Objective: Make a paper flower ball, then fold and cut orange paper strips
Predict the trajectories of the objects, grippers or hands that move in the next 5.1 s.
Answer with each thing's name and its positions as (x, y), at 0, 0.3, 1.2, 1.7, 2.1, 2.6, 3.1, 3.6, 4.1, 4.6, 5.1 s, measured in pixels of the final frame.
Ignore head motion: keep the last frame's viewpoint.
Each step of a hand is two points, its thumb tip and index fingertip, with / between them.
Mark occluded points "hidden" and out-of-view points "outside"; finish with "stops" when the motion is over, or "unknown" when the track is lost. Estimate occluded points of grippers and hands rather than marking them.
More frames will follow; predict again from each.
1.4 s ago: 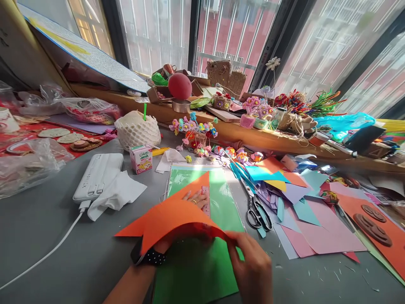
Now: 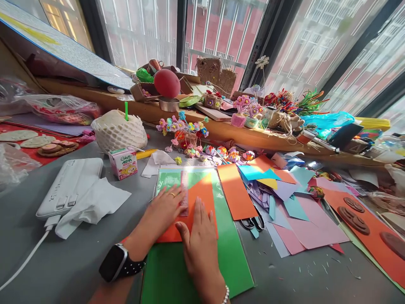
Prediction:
folded orange paper triangle: (187, 216) (191, 214) (192, 219) (186, 216) (179, 218) (179, 218) (180, 221) (181, 213) (182, 213) (188, 199) (189, 200)
orange paper strip: (236, 192) (236, 192) (268, 195) (267, 199) stops
pink plastic ruler: (184, 193) (166, 181) (164, 178) stops
small metal scissors: hidden hidden hidden hidden hidden hidden hidden (236, 192) (216, 206) (221, 196) (223, 187)
left hand: (181, 205)/(188, 194) (188, 203)/(187, 190) (192, 209)/(183, 198) (179, 198)/(178, 196) (173, 200)/(171, 198) (173, 199)/(172, 199) (175, 200)/(176, 191) (168, 200)/(177, 181) (185, 189)/(177, 184) (192, 174)/(189, 175) (192, 171)/(187, 178)
right hand: (179, 221)/(195, 201) (200, 211)/(209, 197) (239, 202)/(247, 195) (219, 173)/(219, 173) (214, 169)/(215, 173) (216, 176)/(219, 174) unknown

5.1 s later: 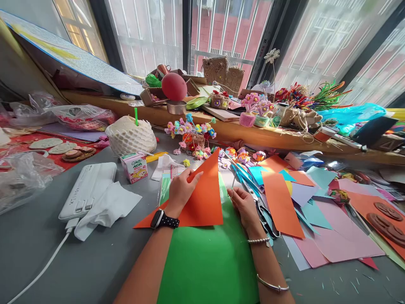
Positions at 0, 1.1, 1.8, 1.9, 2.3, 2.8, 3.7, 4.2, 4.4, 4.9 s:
folded orange paper triangle: (197, 203) (202, 209) (203, 208) (203, 208) (204, 211) (204, 211) (204, 210) (204, 211) stops
small metal scissors: (232, 189) (226, 197) (226, 195) (226, 195) (227, 195) (227, 194) (228, 193) stops
left hand: (200, 173)/(195, 179) (204, 176)/(198, 185) (204, 176)/(199, 185) (204, 176)/(199, 185) (206, 177)/(200, 186) (205, 177)/(200, 185) (205, 178)/(200, 186) stops
right hand: (227, 190)/(230, 197) (223, 201)/(228, 210) (224, 196)/(228, 209) (224, 196)/(227, 209) (225, 197)/(224, 208) (225, 197)/(222, 207) (225, 196)/(227, 209) (226, 196)/(227, 209) (228, 196)/(227, 207) (231, 199)/(231, 209)

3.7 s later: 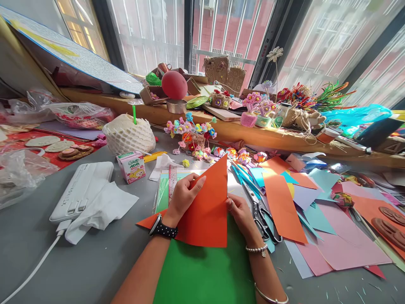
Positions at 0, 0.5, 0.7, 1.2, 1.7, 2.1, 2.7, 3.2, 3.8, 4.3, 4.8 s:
folded orange paper triangle: (202, 214) (202, 215) (202, 216) (204, 218) stops
small metal scissors: (228, 196) (228, 196) (229, 196) (230, 195) (230, 195) (231, 195) (231, 195) (231, 193) (237, 191) (233, 194) (233, 195)
left hand: (205, 180)/(199, 188) (206, 180)/(200, 188) (207, 181)/(202, 189) stops
right hand: (225, 199)/(227, 212) (226, 198)/(226, 212) (228, 199)/(227, 210) (231, 202)/(231, 213) (229, 201)/(231, 212) (229, 201)/(226, 211) (231, 199)/(220, 207) (230, 198)/(222, 209) (236, 197)/(232, 207) (233, 200)/(234, 211) (233, 201)/(233, 213)

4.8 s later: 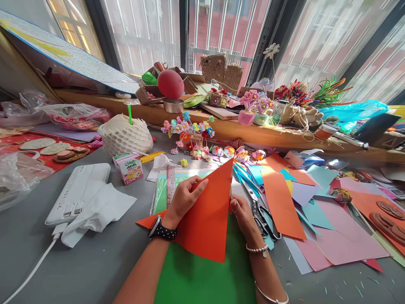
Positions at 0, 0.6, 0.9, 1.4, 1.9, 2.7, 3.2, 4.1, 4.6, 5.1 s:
right hand: (231, 200)/(232, 211) (228, 196)/(232, 209) (229, 195)/(230, 207) (230, 198)/(228, 208) (230, 196)/(226, 206) (231, 195)/(224, 205) (232, 195)/(225, 204) (231, 197)/(228, 208) (232, 197)/(227, 207) (232, 195)/(231, 207)

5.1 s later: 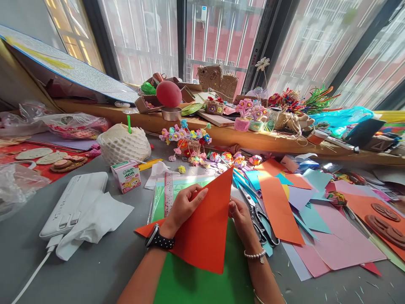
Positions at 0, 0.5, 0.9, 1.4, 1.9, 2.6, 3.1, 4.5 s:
folded orange paper triangle: (202, 228) (196, 229) (194, 238) (194, 242) (195, 246) (194, 251) (196, 255) (197, 256)
small metal scissors: (230, 198) (227, 200) (225, 200) (224, 202) (224, 202) (223, 204) stops
left hand: (208, 191)/(202, 199) (221, 180)/(217, 185) (220, 177)/(218, 184) (217, 179)/(213, 186) (218, 182)/(213, 189) (218, 184)/(213, 191) (220, 186)/(215, 193) (220, 189)/(215, 196)
right hand: (230, 201)/(229, 213) (226, 203)/(227, 216) (223, 205)/(226, 217) (223, 207)/(226, 219) (223, 208)/(225, 220) (223, 209)/(222, 220) (224, 211)/(220, 222) (225, 212)/(223, 222)

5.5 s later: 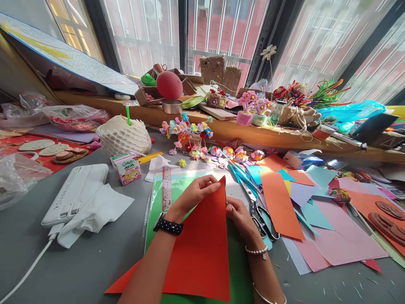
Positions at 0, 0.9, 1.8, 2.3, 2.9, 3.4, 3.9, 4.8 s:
folded orange paper triangle: (196, 253) (196, 252) (196, 254) (196, 253) (193, 235) (193, 232) (192, 218) (188, 207)
small metal scissors: (226, 200) (225, 199) (227, 198) (226, 196) (224, 192) (225, 192) (226, 194) (223, 203)
left hand: (221, 185)/(215, 192) (221, 185)/(215, 192) (222, 187)/(217, 194) (221, 187)/(215, 194) (214, 172)/(211, 179) (214, 191)/(211, 193) (210, 178)/(208, 179) (206, 183)/(198, 183)
right hand: (226, 206)/(221, 216) (225, 205)/(223, 215) (228, 204)/(226, 215) (226, 203)/(225, 214) (218, 200)/(225, 209) (220, 199)/(226, 208) (218, 201)/(225, 208) (223, 213)/(220, 223)

